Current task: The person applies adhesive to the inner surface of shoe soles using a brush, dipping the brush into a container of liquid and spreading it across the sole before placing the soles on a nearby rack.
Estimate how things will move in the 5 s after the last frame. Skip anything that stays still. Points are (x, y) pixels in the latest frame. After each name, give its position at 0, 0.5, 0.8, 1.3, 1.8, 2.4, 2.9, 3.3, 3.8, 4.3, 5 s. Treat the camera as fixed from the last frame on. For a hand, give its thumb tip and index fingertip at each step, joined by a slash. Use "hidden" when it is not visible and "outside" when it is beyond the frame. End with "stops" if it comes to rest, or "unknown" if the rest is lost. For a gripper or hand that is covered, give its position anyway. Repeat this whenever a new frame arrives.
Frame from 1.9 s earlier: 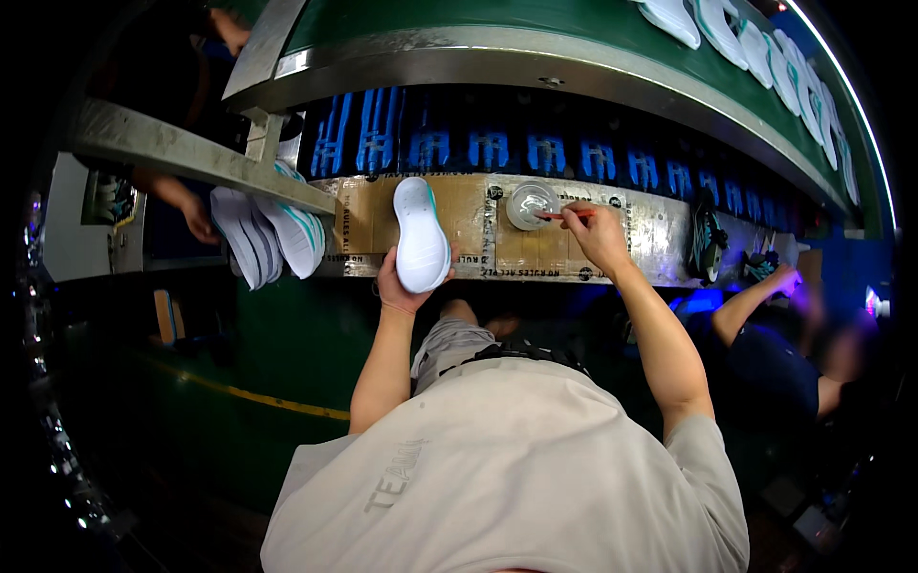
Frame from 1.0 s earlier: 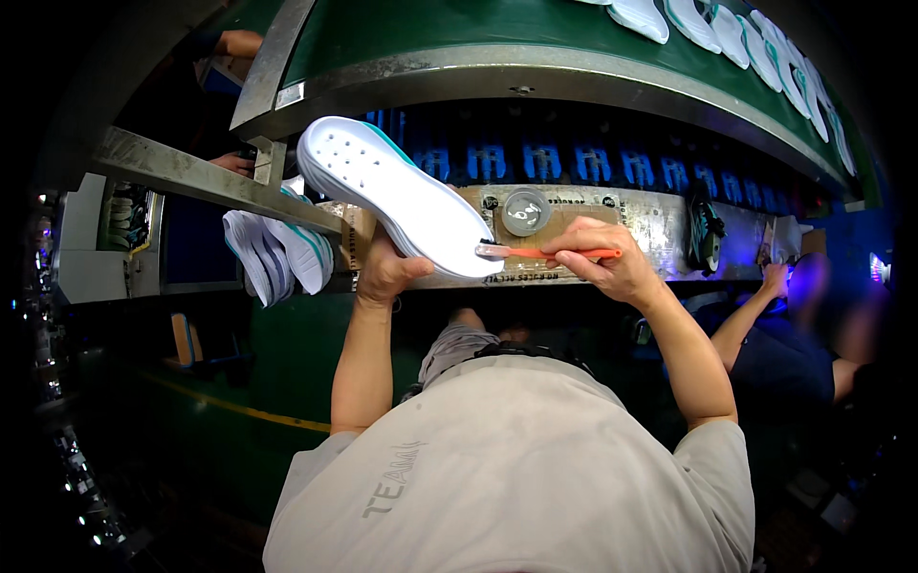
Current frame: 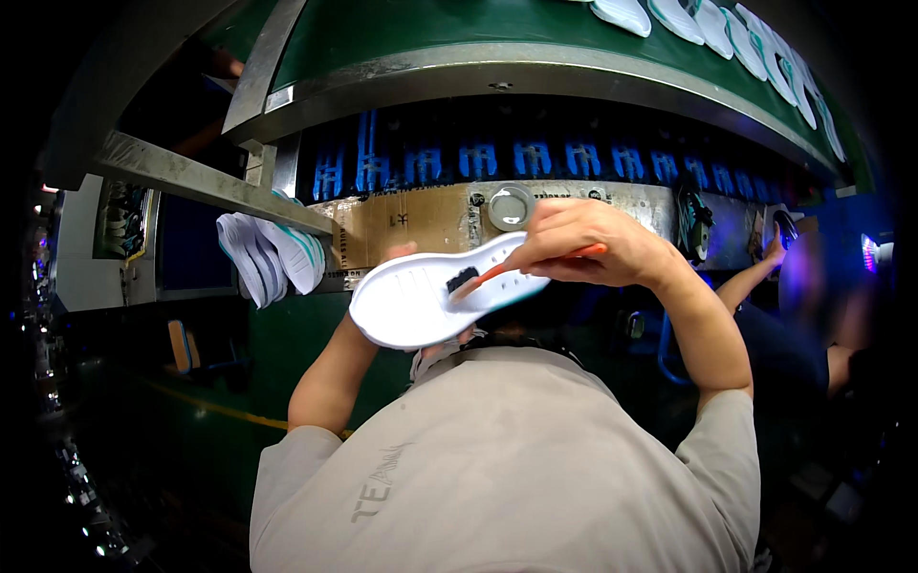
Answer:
orange-handled brush: (516, 265) (568, 208) (576, 207) (570, 224) (644, 241) (532, 283) (397, 234) hidden hidden hidden (433, 212)
white sole with teal trim: (448, 292) (442, 284) (440, 267) (461, 272) (388, 90) hidden hidden hidden hidden hidden hidden
stack of white soles: (268, 254) (268, 254) (268, 254) (268, 254) (268, 254) (268, 254) (259, 250) (261, 243) (286, 279) (342, 275) (348, 233)
left hand: (413, 241)/(487, 277) (395, 238)/(478, 265) (378, 231)/(469, 241) (421, 261)/(463, 226) (310, 71)/(424, 64) (418, 302)/(425, 302) (249, 271)/(234, 276) (263, 248)/(268, 242) (294, 285)/(300, 272) (359, 299)/(357, 292) (351, 248)/(329, 222)
right hand: (536, 271)/(515, 261) (578, 212)/(563, 207) (587, 203)/(578, 200) (583, 207)/(573, 220) (667, 245)/(650, 240) (541, 285)/(531, 286) (384, 255)/(394, 248) (322, 238)/(339, 220) (353, 268)/(358, 224) (413, 272)/(419, 226) (403, 253)/(422, 234)

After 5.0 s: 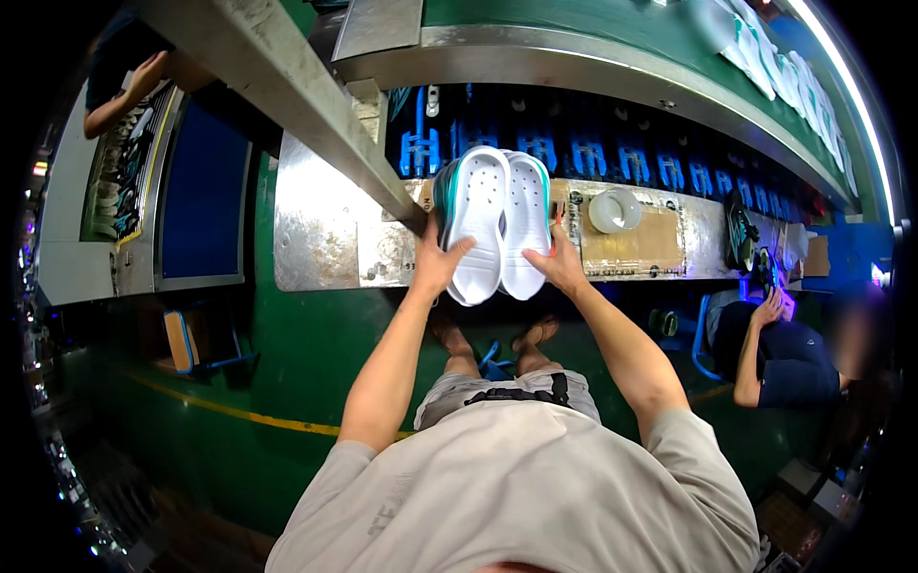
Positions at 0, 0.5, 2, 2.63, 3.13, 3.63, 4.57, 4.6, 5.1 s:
orange-handled brush: (558, 215) (548, 203) (637, 213) (659, 214) (690, 224) (693, 246) (743, 268) (746, 263) (719, 244)
stack of white soles: (493, 225) (471, 205) (487, 194) stops
white sole with teal trim: (525, 225) (492, 206) (565, 264) (561, 218) (614, 230) (620, 251) (593, 217) (601, 224) (615, 329)
left hand: (471, 242)/(436, 210) (410, 223)/(400, 217) (559, 312)/(574, 260) (575, 262)/(560, 205) (625, 280)/(609, 208) (656, 275)/(659, 189) (611, 292)/(601, 227) (614, 287)/(608, 232) (586, 279)/(650, 330)
right hand: (523, 254)/(540, 236) (510, 229)/(529, 219) (634, 211)/(628, 213) (658, 213)/(652, 209) (692, 236)/(682, 218) (693, 250)/(680, 247) (757, 267)/(740, 258) (756, 261)/(740, 251) (718, 260)/(708, 243)

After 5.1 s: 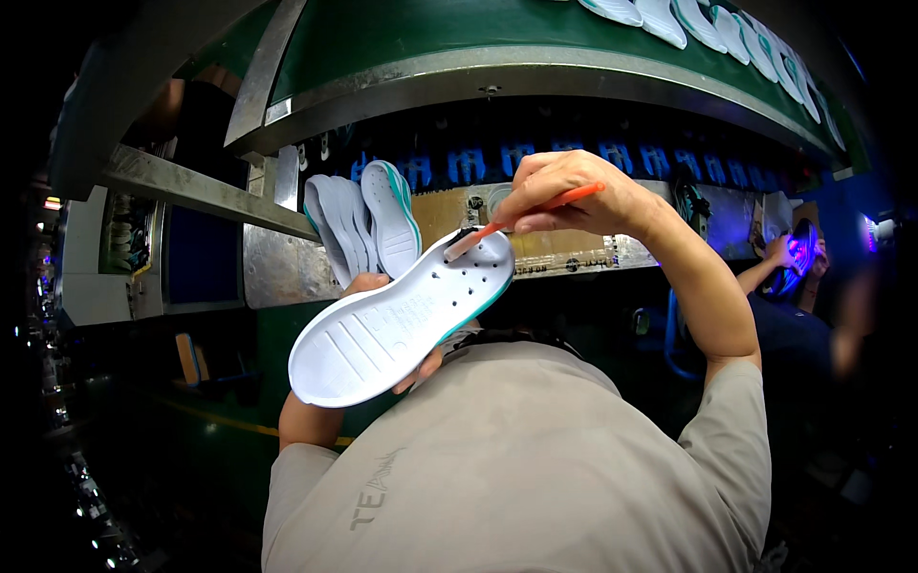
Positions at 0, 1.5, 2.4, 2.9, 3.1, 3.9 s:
orange-handled brush: (519, 218) (596, 240) (545, 206) (537, 200) (500, 213) (513, 225)
white sole with teal trim: (392, 218) (392, 218) (391, 242) (398, 250) (402, 245) (363, 237)
left hand: (376, 276)/(446, 318) (391, 154)/(393, 154) (377, 256)/(412, 241) (382, 269)/(420, 239) (394, 271)/(429, 238) (446, 254)/(405, 181)
right hand: (521, 235)/(503, 219) (602, 236)/(590, 234) (539, 203)/(538, 207) (533, 194)/(529, 201) (498, 209)/(493, 209) (509, 220)/(499, 226)

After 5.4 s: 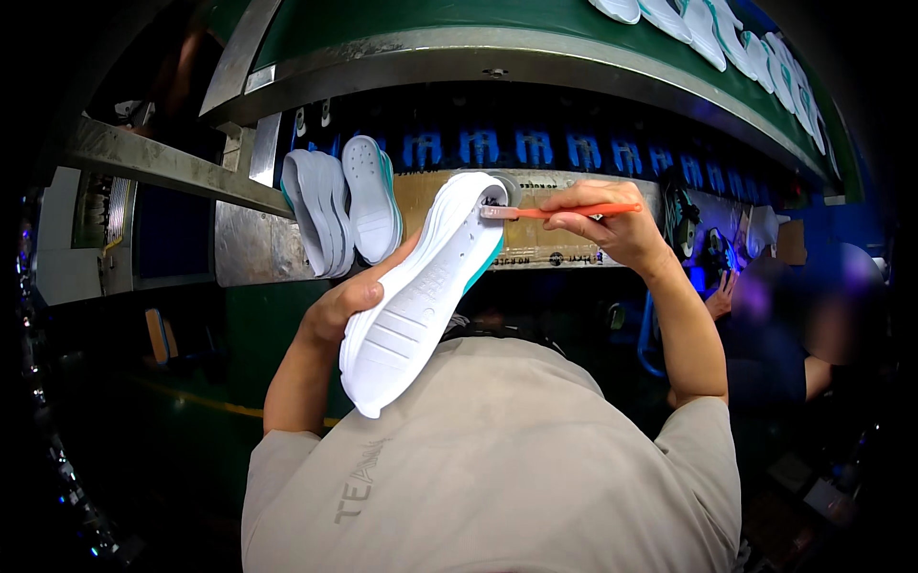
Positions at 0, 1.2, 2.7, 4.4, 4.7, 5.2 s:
orange-handled brush: (556, 212) (585, 229) (485, 197) (493, 239) (510, 232) (504, 248)
white sole with teal trim: (373, 198) (373, 198) (389, 208) (342, 267) (384, 204) (417, 323)
left hand: (373, 287)/(433, 231) (384, 57)/(407, 61) (386, 214)/(408, 204) (432, 269)/(385, 181) (435, 270)/(404, 186) (407, 263)/(464, 319)
right hand: (551, 222)/(548, 206) (596, 228)/(581, 223) (476, 202)/(472, 200) (493, 232)/(478, 237) (526, 223)/(497, 225) (504, 265)/(486, 254)

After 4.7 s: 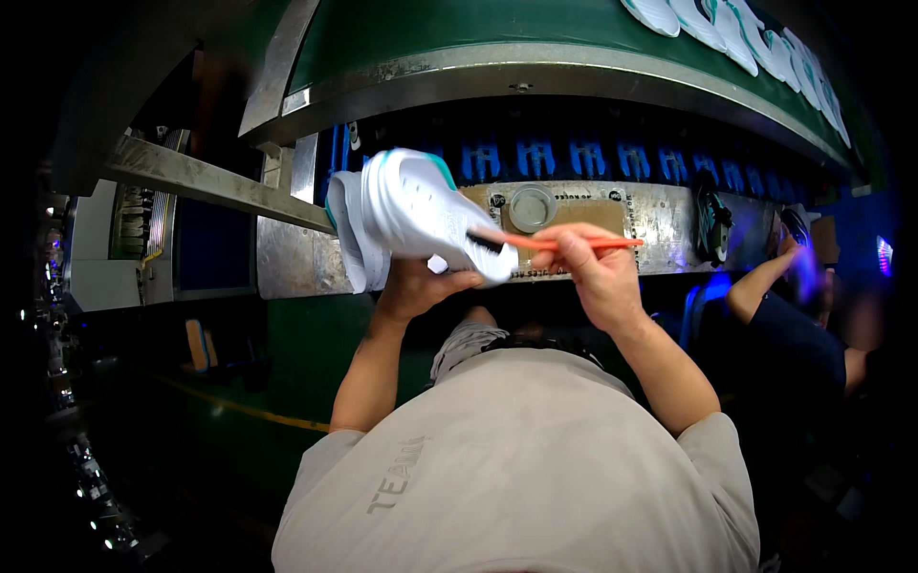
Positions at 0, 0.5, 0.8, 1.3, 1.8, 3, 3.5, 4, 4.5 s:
orange-handled brush: (552, 244) (547, 258) (580, 212) (584, 237) (649, 223) (543, 208) (564, 201) (521, 198) (540, 245)
white sole with teal trim: (433, 218) (465, 328) (450, 314) (470, 297) (465, 267) hidden hidden hidden hidden
white sole with teal trim: (423, 217) (423, 217) (423, 217) (423, 217) (423, 217) (432, 242) (442, 230) (456, 225) (402, 199)
left hand: (481, 281)/(450, 201) (454, 275)/(510, 328) (425, 277)/(497, 313) (450, 292)/(481, 243) (433, 238)/(499, 241) (402, 248)/(434, 236) (425, 257)/(449, 233) (446, 287)/(475, 215) (467, 262)/(445, 197)
right hand: (567, 234)/(540, 237) (548, 275)/(530, 264) (581, 227)/(570, 215) (580, 238)/(574, 237) (660, 216)/(642, 214) (541, 207)/(548, 209) (560, 202)/(558, 200) (521, 206)/(512, 195) (536, 240)/(525, 245)

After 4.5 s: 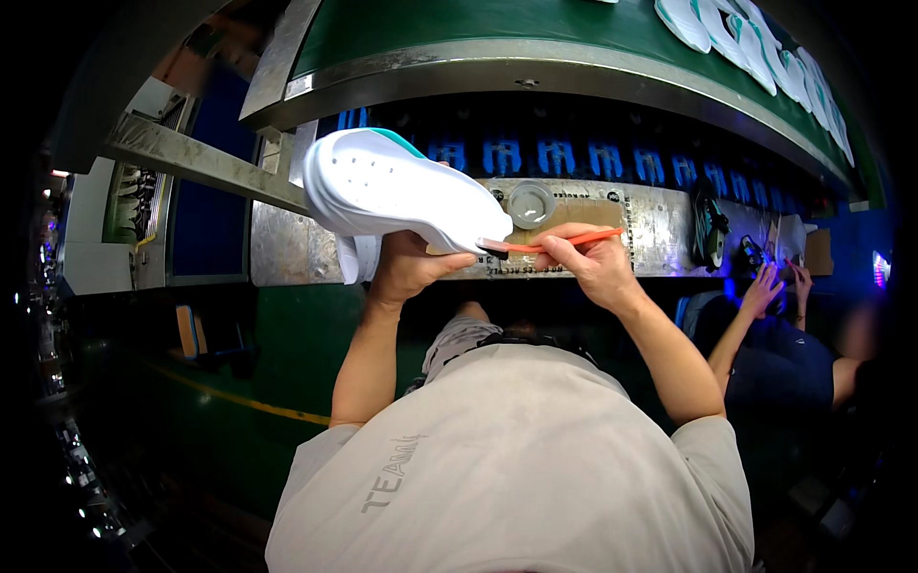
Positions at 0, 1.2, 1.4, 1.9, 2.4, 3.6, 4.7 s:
orange-handled brush: (549, 245) (575, 196) (574, 202) (601, 191) (664, 228) (561, 200) (516, 178)
white sole with teal trim: (406, 192) (446, 291) (443, 289) (470, 278) (482, 243) hidden hidden
white sole with teal trim: hidden hidden hidden hidden hidden (359, 225) (417, 264)
left hand: (473, 260)/(453, 191) (381, 259)/(483, 280) (370, 276)/(476, 262) (412, 318)/(460, 236) (421, 204)/(503, 205) (352, 228)/(344, 231) (377, 277)/(438, 231)
right hand: (545, 240)/(533, 245) (573, 201)/(564, 200) (572, 202)/(566, 200) (601, 185)/(587, 188) (670, 228)/(655, 221) (558, 200)/(557, 198) (527, 183)/(512, 182)

